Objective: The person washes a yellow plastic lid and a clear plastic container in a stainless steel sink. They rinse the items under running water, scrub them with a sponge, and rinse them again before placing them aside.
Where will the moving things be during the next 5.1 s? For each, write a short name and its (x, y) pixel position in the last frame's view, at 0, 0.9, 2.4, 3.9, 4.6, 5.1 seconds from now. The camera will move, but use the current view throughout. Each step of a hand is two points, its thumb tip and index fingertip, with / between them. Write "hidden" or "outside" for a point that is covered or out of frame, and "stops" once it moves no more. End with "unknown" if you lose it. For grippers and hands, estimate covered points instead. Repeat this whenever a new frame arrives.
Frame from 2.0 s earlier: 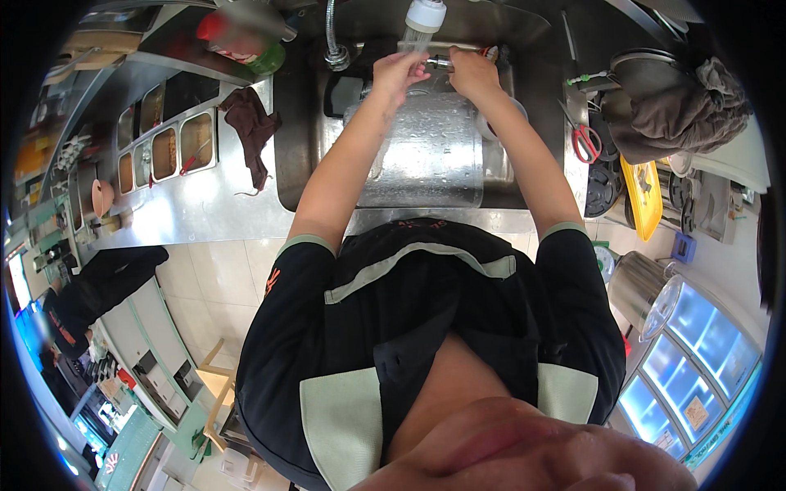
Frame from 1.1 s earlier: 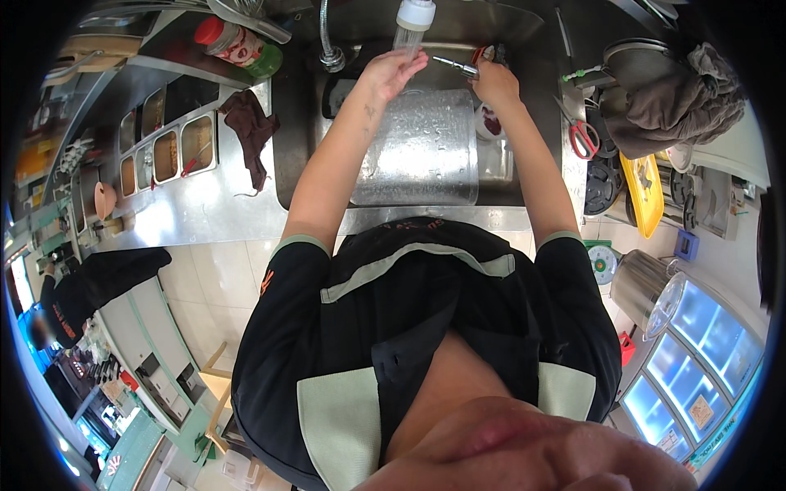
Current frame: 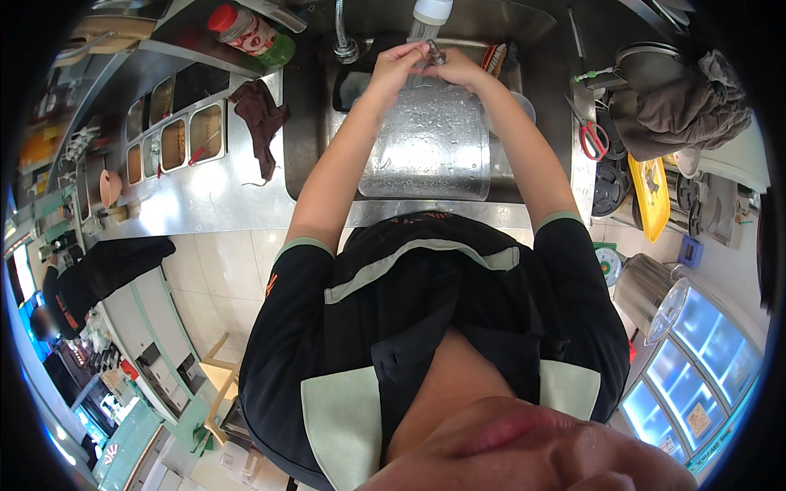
small metal utensil: (434, 55) (427, 57) (419, 48) hidden hidden (466, 66)
left hand: (423, 48)/(427, 44) (414, 41)/(414, 36) (393, 58)/(394, 51) (392, 47)/(393, 46) (455, 64)/(453, 61) (438, 57)/(440, 54)
right hand: (421, 72)/(421, 66) (420, 78)/(432, 64) (403, 59)/(411, 56) (401, 60)/(401, 52) (518, 70)/(519, 69) (480, 79)/(490, 70)

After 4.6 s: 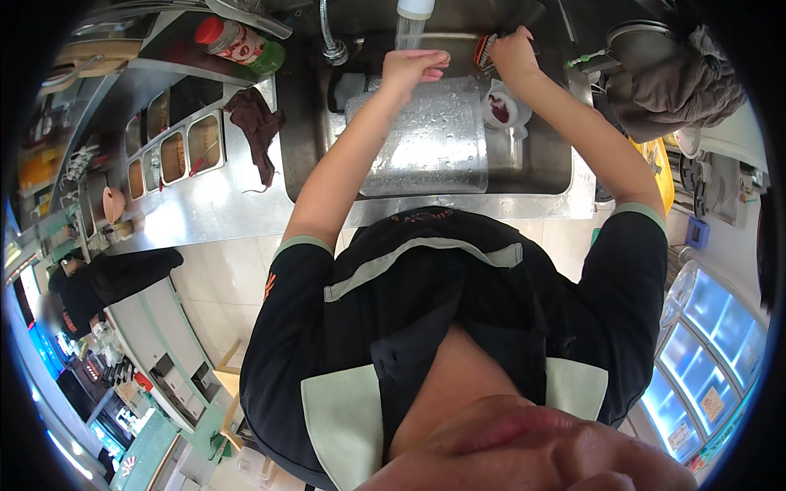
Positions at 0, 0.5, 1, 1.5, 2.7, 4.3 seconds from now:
small metal utensil: hidden (455, 59) (444, 64) (427, 64) (410, 41) (640, 136)
clear plastic container: (421, 137) (421, 137) (421, 137) (421, 137) (421, 137) (366, 151)
left hand: (443, 57)/(442, 55) (425, 51)/(428, 48) (425, 54)/(427, 56) (404, 62)/(409, 59) (422, 44)/(421, 50) (322, 40)/(334, 36)
right hand: (508, 59)/(510, 57) (470, 70)/(479, 60) (448, 78)/(458, 67) (448, 72)/(453, 59) (425, 59)/(436, 42) (640, 146)/(645, 145)

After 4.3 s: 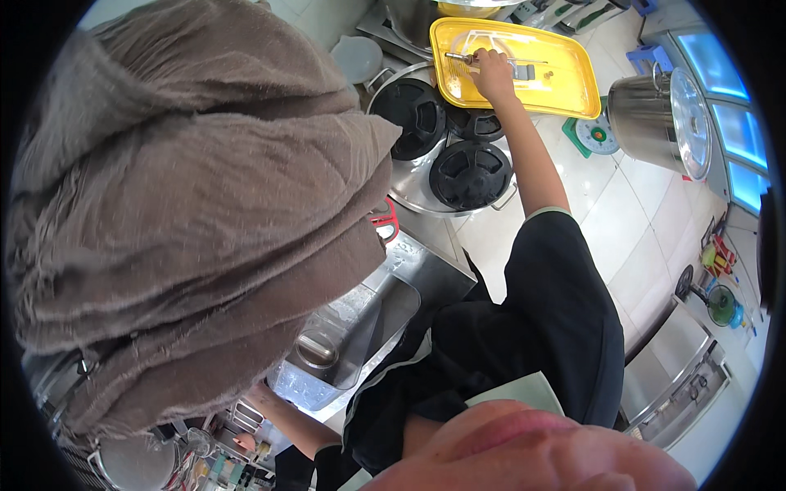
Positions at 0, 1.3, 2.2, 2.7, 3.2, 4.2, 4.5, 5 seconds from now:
clear plastic container: (305, 374) (288, 362) (311, 301) (313, 301) (314, 293) (321, 297) (321, 296) (311, 315)
dark red scouring sponge: (324, 274) (324, 274) (324, 274) hidden hidden hidden (367, 207) (366, 202)
left hand: (225, 370)/(224, 364) (290, 396)/(297, 380) (327, 361)/(323, 355) (328, 360)/(320, 355) (329, 360)/(322, 357) (328, 366)/(321, 363) (329, 366)/(322, 362) (310, 380)/(301, 379)
right hand: (475, 68)/(478, 58) (283, 387)/(284, 380) (304, 325)/(303, 319) (219, 368)/(206, 352) (200, 282)/(202, 269) (346, 221)/(346, 208) (339, 228)/(350, 225) (339, 226)/(340, 214)

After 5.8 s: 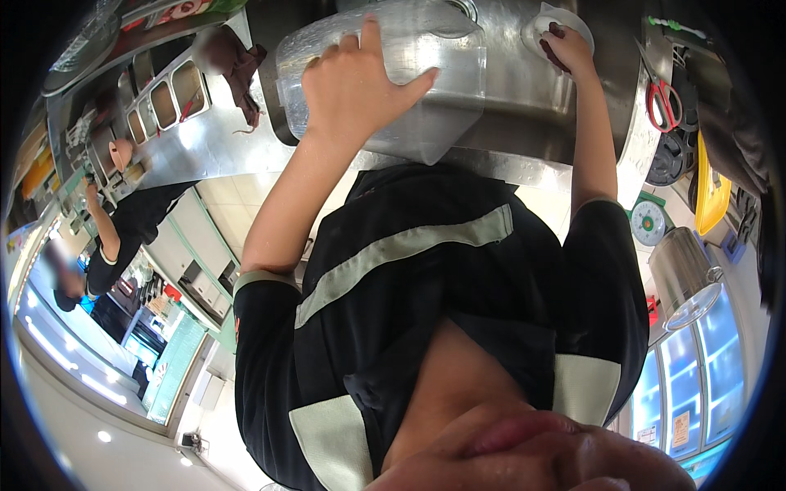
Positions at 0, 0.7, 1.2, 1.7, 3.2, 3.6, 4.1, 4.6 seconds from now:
clear plastic container: (383, 81) (451, 55) (469, 61) (461, 57) (403, 58) (399, 68) (400, 66) (390, 69)
dark red scouring sponge: (554, 48) (420, 51) (405, 91) hidden (334, 52) (336, 28) (446, 26) (454, 14)
left hand: (410, 71)/(369, 23) (479, 89)/(446, 8) (476, 83)/(438, 6) (480, 87)/(441, 10) (448, 54)/outside (452, 53)/outside (453, 61)/(430, 3) (454, 51)/(422, 1)
right hand: (543, 33)/(544, 35) (417, 67)/(406, 62) (393, 104)/(395, 97) (431, 125)/(428, 120) (423, 66)/(421, 63) (435, 53)/(430, 51) (447, 37)/(442, 34) (447, 14)/(430, 12)

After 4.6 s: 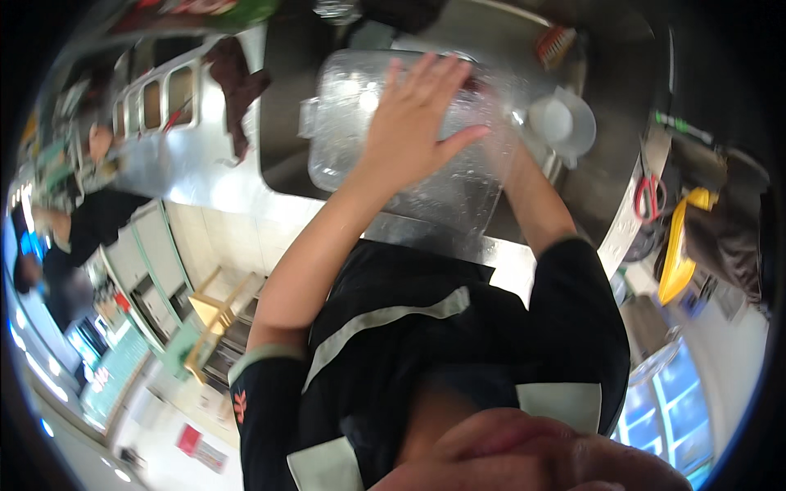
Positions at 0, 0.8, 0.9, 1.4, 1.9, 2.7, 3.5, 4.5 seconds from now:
clear plastic container: (415, 137) (385, 115) (387, 128) (335, 110) (353, 105) (353, 108) (350, 115) (345, 113)
dark red scouring sponge: (473, 83) (559, 125) stops
flexible faucet with white spray head: hidden outside outside outside outside outside (500, 9) (500, 9)
flexible chrome faucet: (335, 9) (335, 9) (335, 9) (335, 9) (335, 9) (335, 9) (335, 9) outside
left hand: (484, 136)/(470, 74) (452, 99)/(435, 46) (417, 97)/(398, 44) (343, 100)/(300, 47) (356, 114)/(286, 75) (373, 103)/(314, 108) (361, 98)/(311, 112) (359, 96)/(310, 114)
right hand: (469, 83)/(452, 76) (563, 8)/(571, 5) outside outside outside outside (472, 24)/(464, 40) outside

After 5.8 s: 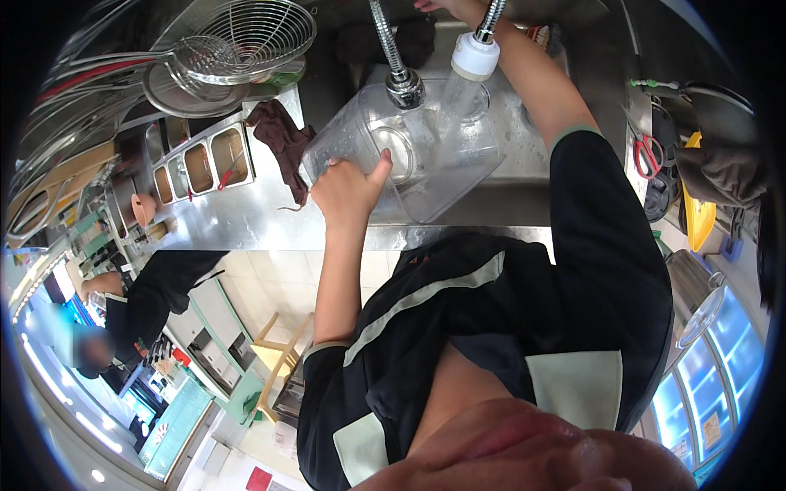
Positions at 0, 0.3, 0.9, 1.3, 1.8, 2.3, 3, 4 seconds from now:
clear plastic container: (403, 147) (406, 148) (402, 156) (406, 145) (427, 144) (453, 136) (438, 143) (477, 151)
left hand: (387, 156)/(340, 171) (388, 155)/(334, 163) (386, 161)/(330, 140) (380, 152)/(333, 130) (320, 170)/(323, 155) (364, 149)/(367, 132) (343, 142)/(341, 127) (400, 126)/(395, 119)
right hand: outside (416, 40)/(420, 28) (440, 78)/(427, 79) (479, 137)/(500, 123) (534, 146)/(537, 143) (566, 157)/(571, 143) (535, 180)/(542, 164) (537, 207)/(545, 190)

